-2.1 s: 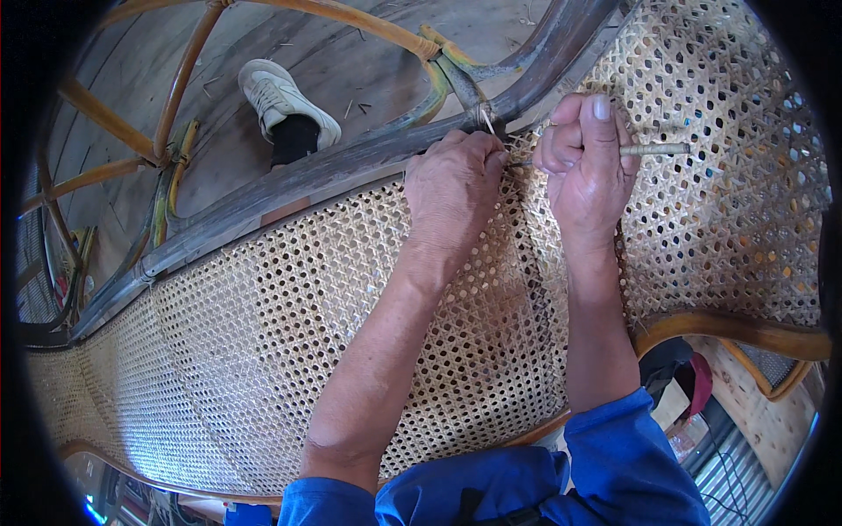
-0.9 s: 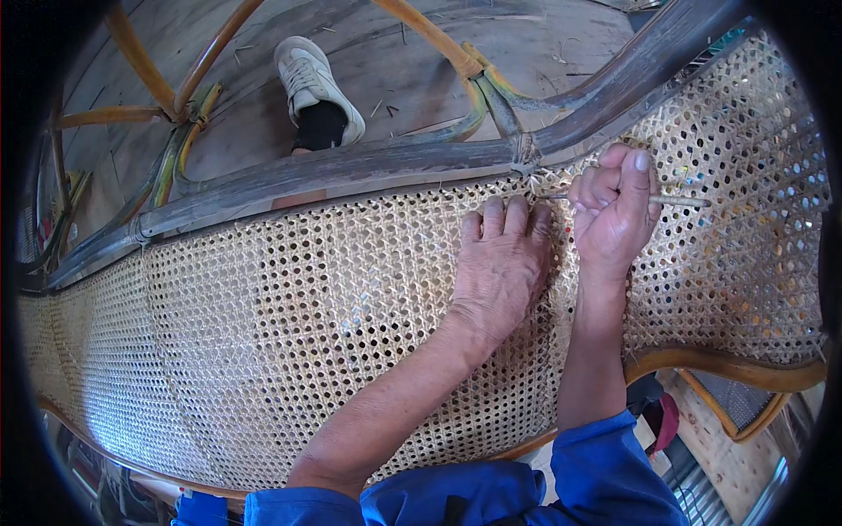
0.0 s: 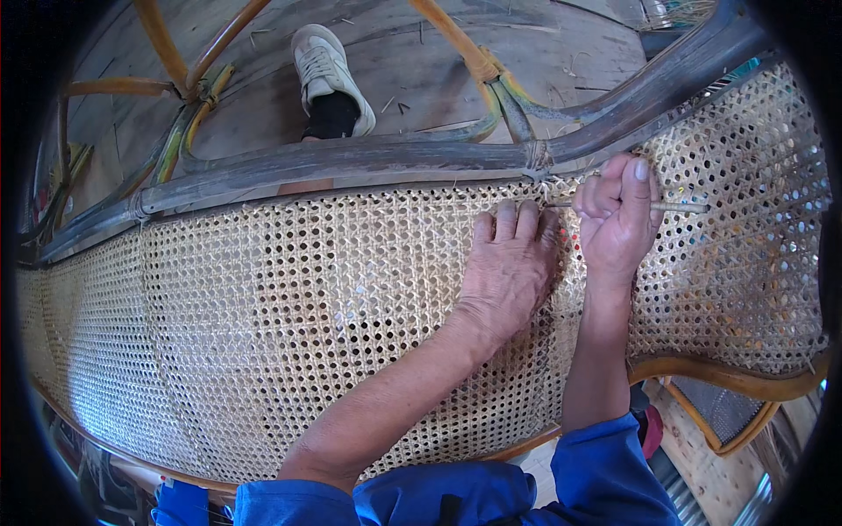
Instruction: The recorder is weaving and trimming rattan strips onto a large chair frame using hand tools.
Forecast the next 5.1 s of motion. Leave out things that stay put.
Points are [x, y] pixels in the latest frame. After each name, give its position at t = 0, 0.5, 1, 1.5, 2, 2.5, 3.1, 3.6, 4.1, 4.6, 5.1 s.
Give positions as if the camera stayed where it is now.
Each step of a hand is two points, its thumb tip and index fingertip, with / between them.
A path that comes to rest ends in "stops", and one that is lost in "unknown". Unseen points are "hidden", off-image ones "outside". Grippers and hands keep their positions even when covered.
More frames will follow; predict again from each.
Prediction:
thin metal pick with pale handle: [626, 205] [611, 194] [569, 173] [643, 151] [666, 392] [569, 431] [692, 379] [655, 253] [636, 233] [630, 217] [601, 201]
left hand: [547, 252]/[545, 211] [544, 255]/[542, 215] [544, 254]/[538, 226] [549, 246]/[544, 208] [506, 214]/[510, 181] [511, 211]/[518, 194] [536, 233]/[527, 199] [529, 215]/[521, 199] [533, 207]/[523, 199] [542, 184]/[530, 177] [539, 184]/[524, 176]
right hand: [647, 160]/[609, 174] [614, 145]/[581, 166] [562, 133]/[548, 154] [643, 81]/[619, 114] [667, 361]/[645, 363] [578, 409]/[566, 415] [723, 366]/[689, 353] [717, 226]/[663, 225] [697, 192]/[639, 207] [683, 175]/[623, 185] [623, 152]/[574, 174]

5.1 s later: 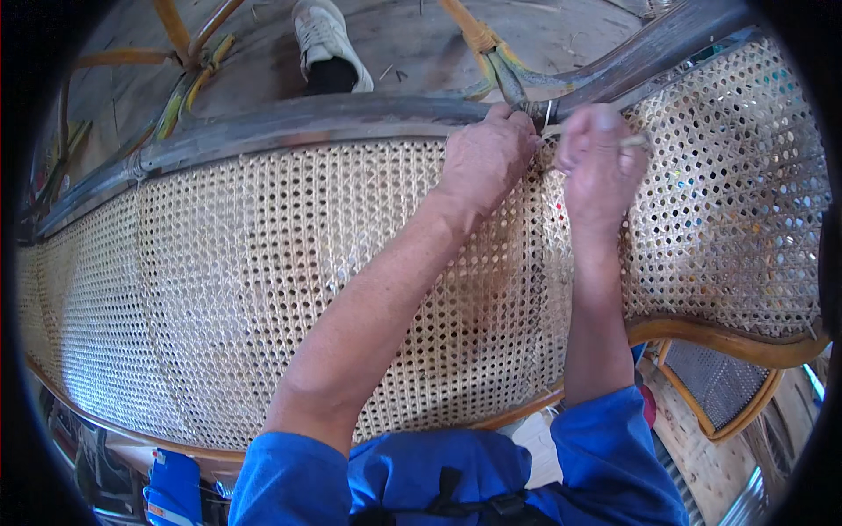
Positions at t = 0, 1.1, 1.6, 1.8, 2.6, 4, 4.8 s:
thin metal pick with pale handle: [595, 151] [588, 144] [591, 137] [586, 145] [648, 203] [629, 179] [628, 174]
left hand: [535, 143]/[521, 137] [539, 145]/[527, 127] [531, 157]/[527, 142] [529, 156]/[526, 144] [530, 177]/[531, 159] [528, 185]/[526, 172] [528, 184]/[526, 171]
right hand: [615, 103]/[568, 127] [608, 77]/[561, 111] [596, 68]/[556, 101] [591, 81]/[553, 121] [711, 147]/[669, 153] [688, 120]/[649, 128] [690, 115]/[654, 123]

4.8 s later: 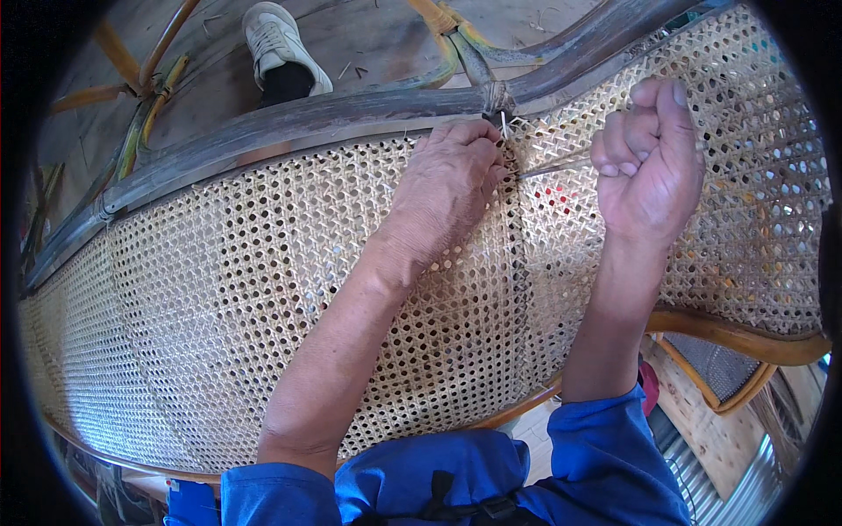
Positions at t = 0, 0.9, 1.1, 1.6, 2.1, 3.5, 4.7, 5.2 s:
thin metal pick with pale handle: [608, 158] [594, 152] [614, 155] [585, 150] [558, 144] [555, 141] [558, 151] [537, 305]
left hand: [498, 175]/[494, 161] [526, 259]/[527, 206] [534, 248]/[520, 192] [535, 245]/[517, 197] [514, 244]/[515, 193] [528, 231]/[519, 196] [529, 230]/[515, 192] [529, 230]/[513, 188]
right hand: [677, 85]/[634, 97] [653, 70]/[588, 87] [711, 89]/[634, 94] [663, 68]/[606, 85] [579, 55]/[540, 99] [539, 56]/[524, 96] [545, 55]/[529, 95] unknown

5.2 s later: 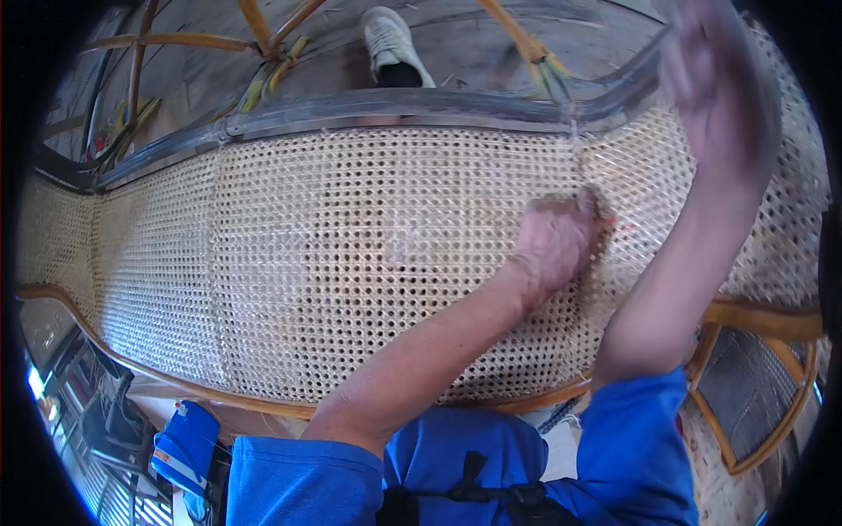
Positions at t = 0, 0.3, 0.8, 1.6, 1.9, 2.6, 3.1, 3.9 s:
thin metal pick with pale handle: [585, 298] [571, 344] [555, 388] hidden hidden hidden hidden hidden
black-handled scissors: hidden hidden [546, 382] [556, 382] [553, 395] [561, 435] [594, 292] [596, 291]
left hand: [586, 228]/[576, 192] [577, 226]/[570, 179] [570, 198]/[560, 161] [526, 178]/[527, 151] [555, 180]/[559, 156] [563, 182]/[563, 174] [565, 189]/[565, 182] [561, 187]/[559, 181]
right hand: [681, 11]/[657, 33] [805, 304]/[778, 286] [527, 386]/[526, 386] [540, 390]/[556, 383] [545, 397]/[551, 385] [562, 437]/[555, 413] [584, 235]/[572, 267] [566, 228]/[574, 266]

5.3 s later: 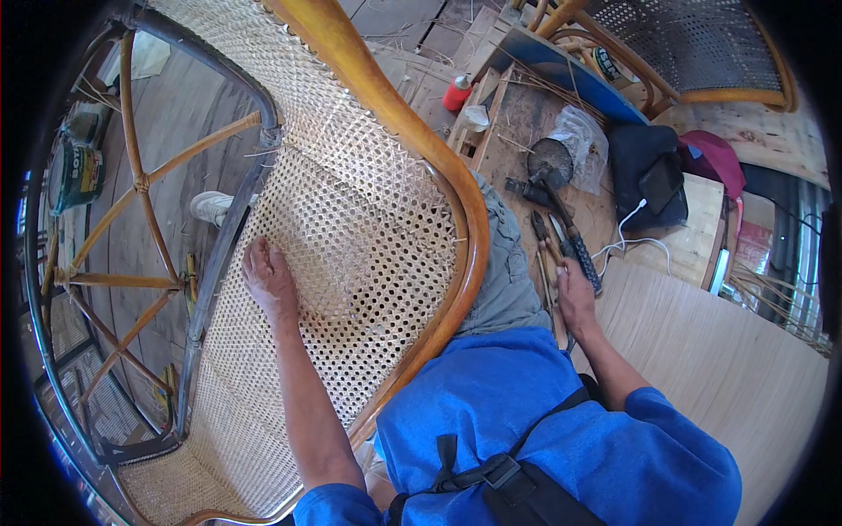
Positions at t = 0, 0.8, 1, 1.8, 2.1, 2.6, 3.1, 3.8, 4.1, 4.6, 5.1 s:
awl with thick black wrapped handle: [583, 255] [590, 222] [559, 263] [331, 213] [327, 172] [299, 127] [301, 121] [296, 120] [295, 118] [321, 106] [292, 117]
left hand: [272, 250]/[260, 239] [291, 183]/[289, 176] [316, 185]/[323, 183] [286, 233]/[306, 225] [290, 222]/[306, 212] [301, 158]/[302, 146] [310, 148]/[306, 139] stops
right hand: [558, 268]/[559, 263] [597, 203]/[592, 203] [562, 212]/[553, 215] [385, 201]/[356, 211] [336, 143]/[330, 132] [297, 135]/[285, 116] [298, 134]/[283, 113] [292, 134]/[281, 113] [291, 132]/[280, 110] [308, 113]/[287, 90] [287, 130]/[280, 116]

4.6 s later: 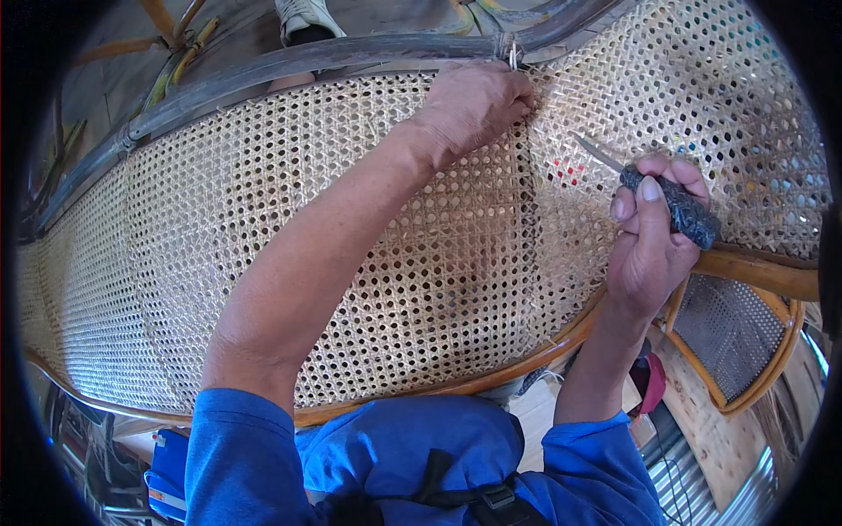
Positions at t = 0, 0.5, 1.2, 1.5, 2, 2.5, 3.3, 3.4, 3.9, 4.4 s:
awl with thick black wrapped handle: [655, 195] [610, 127] [599, 102] [590, 70] [584, 57] [587, 55] [542, 56] [603, 53] [590, 61] [574, 65]
right hand: [649, 183]/[676, 159] [587, 119]/[601, 104] [575, 95]/[584, 83] [563, 67]/[581, 53] [555, 52]/[569, 32] [555, 51]/[570, 32] [525, 61]/[536, 49] [563, 55]/[573, 42] [556, 63]/[566, 50] [548, 67]/[560, 56]

